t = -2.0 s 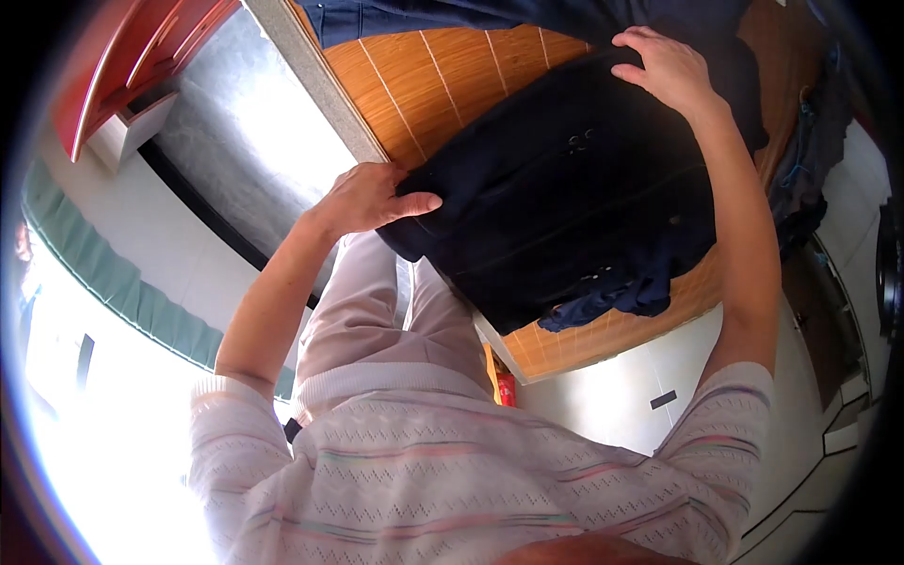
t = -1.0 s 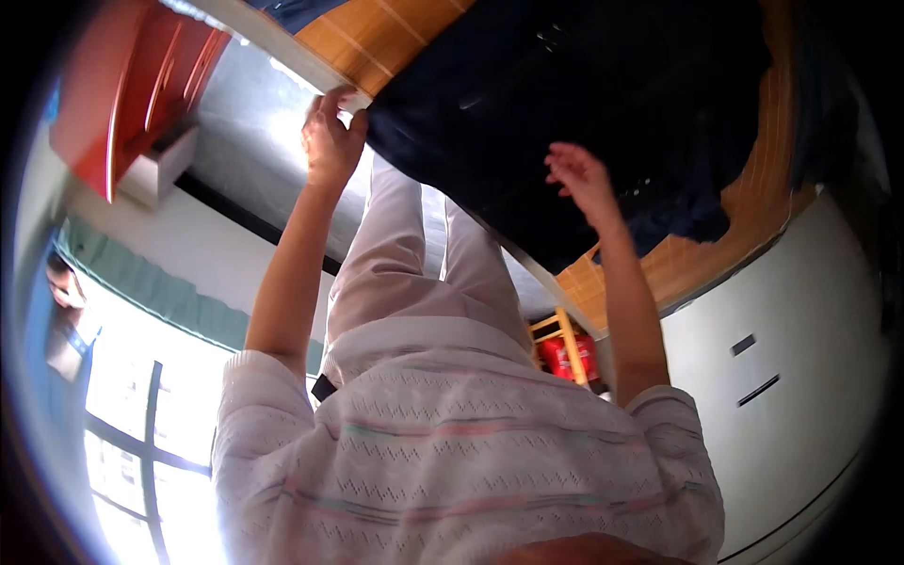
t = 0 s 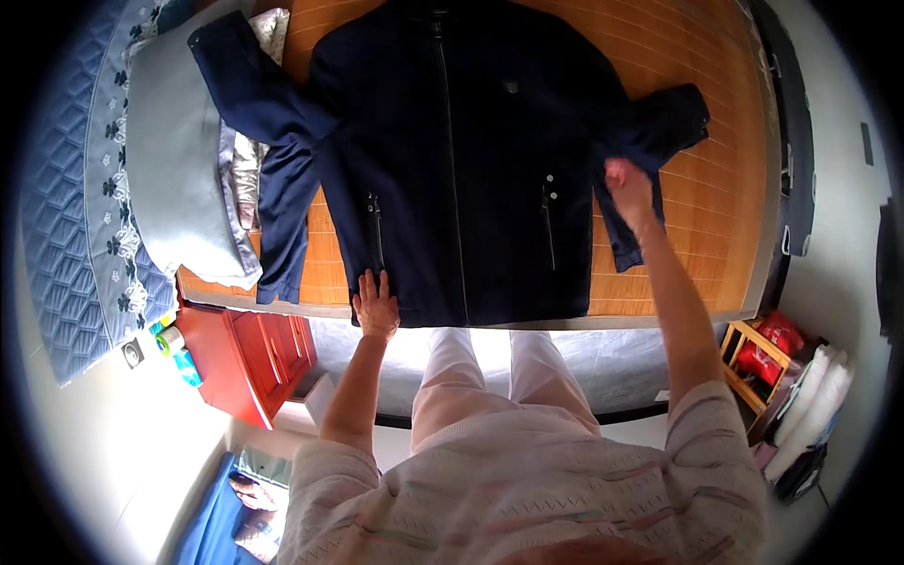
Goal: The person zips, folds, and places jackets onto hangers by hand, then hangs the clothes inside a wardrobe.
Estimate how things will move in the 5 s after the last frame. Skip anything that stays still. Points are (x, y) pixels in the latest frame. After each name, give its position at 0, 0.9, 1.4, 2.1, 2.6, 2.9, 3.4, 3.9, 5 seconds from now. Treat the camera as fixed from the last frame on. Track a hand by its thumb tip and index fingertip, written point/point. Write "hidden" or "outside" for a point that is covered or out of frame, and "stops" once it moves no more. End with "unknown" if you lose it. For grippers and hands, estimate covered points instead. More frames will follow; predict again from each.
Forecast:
navy wool zip jacket: (452, 169) (456, 164) (452, 176) (439, 188) (487, 273) (442, 360) (605, 425) (715, 397) (870, 349)
dark blue lightweight jacket: (287, 212) (287, 212) (287, 212) (584, 213) (611, 198) (674, 283) (773, 342) (759, 64) (681, 4)
left hand: (393, 299)/(382, 271) (392, 297)/(380, 269) (404, 183)/(389, 170) (393, 223)/(390, 220) (426, 325)/(411, 266) (374, 422)/(351, 392) (547, 496)/(531, 491) (689, 438)/(691, 414) unknown
right hand: (610, 173)/(611, 163) (537, 258)/(550, 251) (443, 349)/(453, 337) (538, 121)/(557, 99) (680, 262)/(673, 242) (782, 376)/(780, 358) (846, 394)/(845, 384) unknown

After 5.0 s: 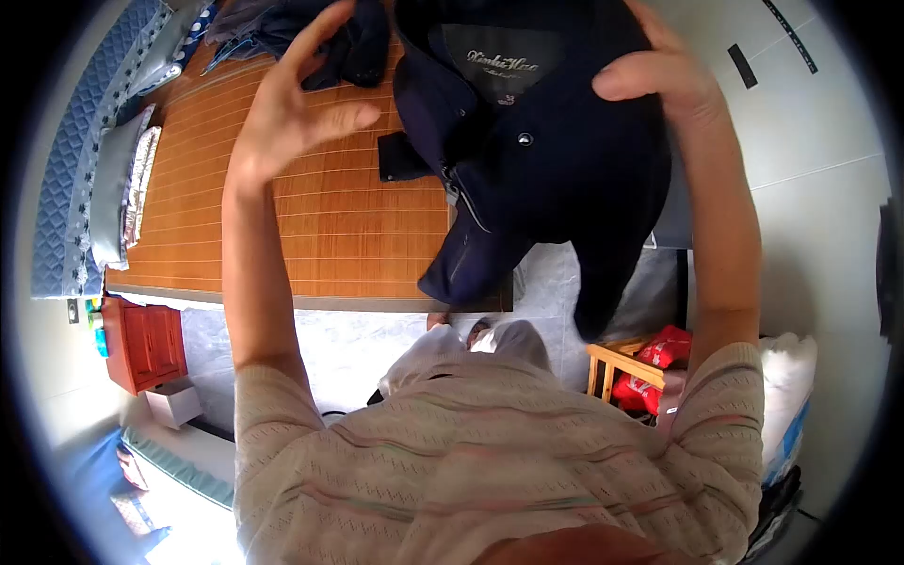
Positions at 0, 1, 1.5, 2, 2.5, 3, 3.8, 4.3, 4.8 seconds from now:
navy wool zip jacket: (530, 155) outside outside outside (462, 5) (450, 13) outside outside (453, 32)

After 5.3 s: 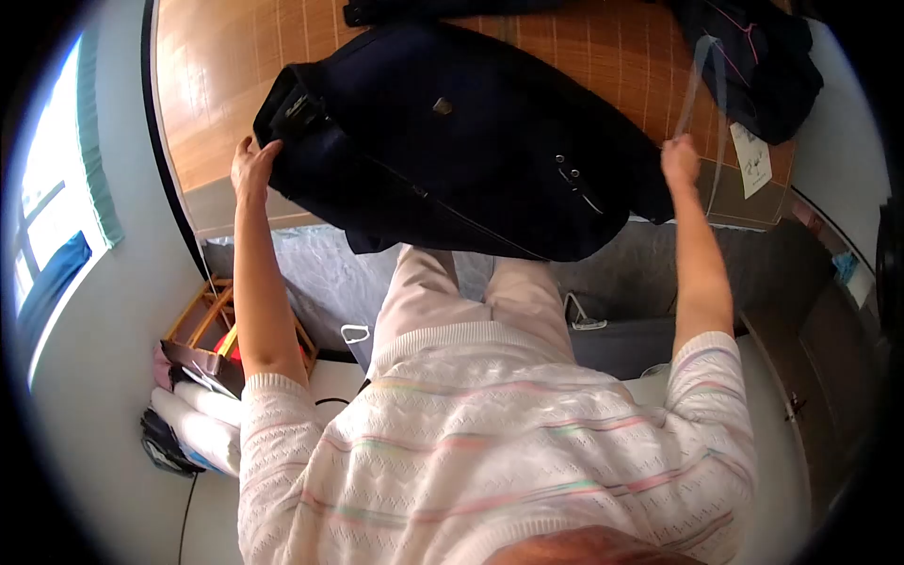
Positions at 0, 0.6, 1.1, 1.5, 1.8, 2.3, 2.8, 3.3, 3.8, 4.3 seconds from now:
navy wool zip jacket: (445, 148) (403, 192) (600, 419) outside outside (705, 557) (732, 464) (721, 550) outside (702, 532)
light blue wire hanger: (703, 120) (780, 80) hidden hidden hidden hidden (775, 425) hidden hidden (836, 437)
left hand: (277, 142)/(255, 141) (259, 133)/(264, 76) unknown
right hand: (671, 139)/(681, 142) (877, 224)/(852, 155) unknown

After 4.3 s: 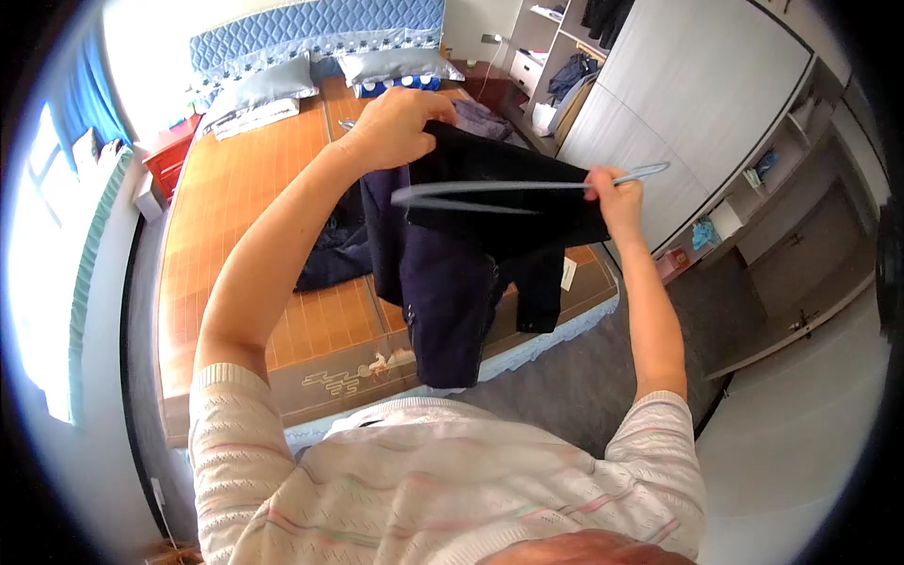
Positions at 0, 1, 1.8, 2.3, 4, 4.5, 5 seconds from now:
navy wool zip jacket: (466, 247) (428, 265) (438, 270) (487, 250) hidden (752, 274) (747, 253)
light blue wire hanger: (530, 194) (483, 214) (522, 215) (575, 216) hidden (767, 235) (761, 211)
left hand: (425, 137)/(447, 119) (380, 155)/(390, 146) (443, 179)/(445, 159) (496, 178)/(472, 180) unknown
right hand: (592, 166)/(587, 183) (528, 215)/(534, 227) (518, 170)/(538, 197) (614, 257)/(631, 240) unknown

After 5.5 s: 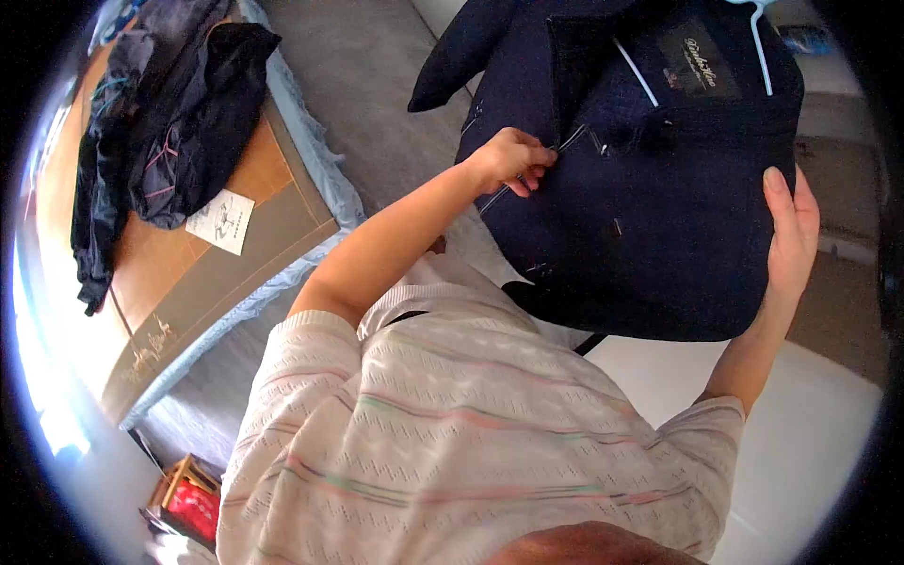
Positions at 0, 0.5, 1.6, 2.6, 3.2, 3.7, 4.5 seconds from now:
navy wool zip jacket: (629, 177) (555, 14) hidden hidden hidden hidden hidden
light blue wire hanger: (713, 49) outside hidden hidden hidden hidden hidden
left hand: (553, 155)/(547, 165) (473, 21)/(472, 31) unknown
right hand: (770, 173)/(755, 145) outside unknown

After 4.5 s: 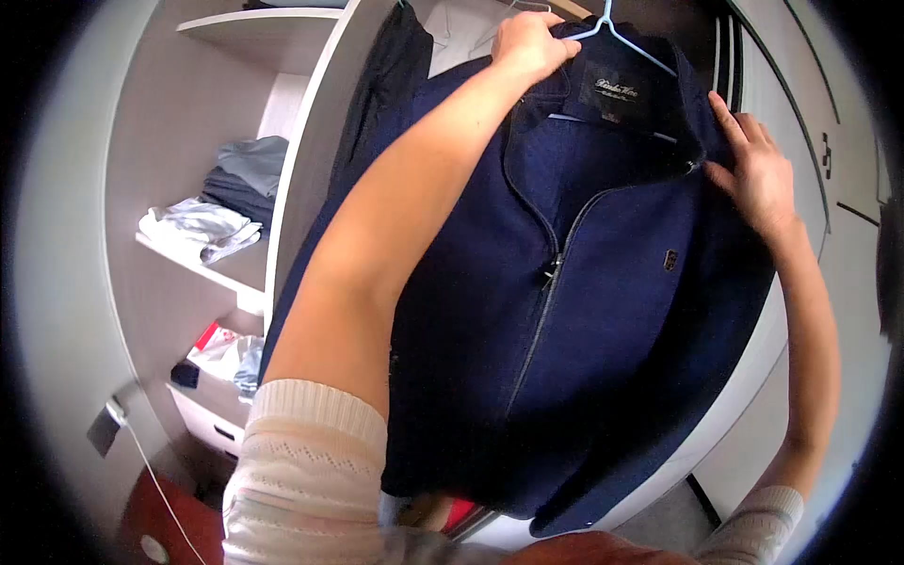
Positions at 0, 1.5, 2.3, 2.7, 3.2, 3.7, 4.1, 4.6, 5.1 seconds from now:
navy wool zip jacket: (544, 290) (489, 189) (482, 173) (486, 173) (491, 187) (482, 185) (460, 179) (482, 246) (472, 287)
light blue wire hanger: (607, 56) (541, 12) (551, 7) (532, 12) (529, 12) (529, 12) hidden hidden hidden
left hand: (578, 48)/(561, 23) (440, 239)/(432, 203) (429, 229)/(428, 202) (431, 232)/(430, 209) (429, 227)/(428, 207) (422, 219)/(422, 201) (431, 228)/(432, 198) (434, 261)/(447, 231) (437, 255)/(439, 247)
right hand: (721, 165)/(713, 92) (580, 41)/(590, 26) (582, 28)/(587, 18) (535, 26)/(536, 10) (514, 47)/(525, 29) (493, 40)/(507, 39) (426, 64)/(448, 44) (419, 221)/(417, 196) (486, 313)/(493, 306)

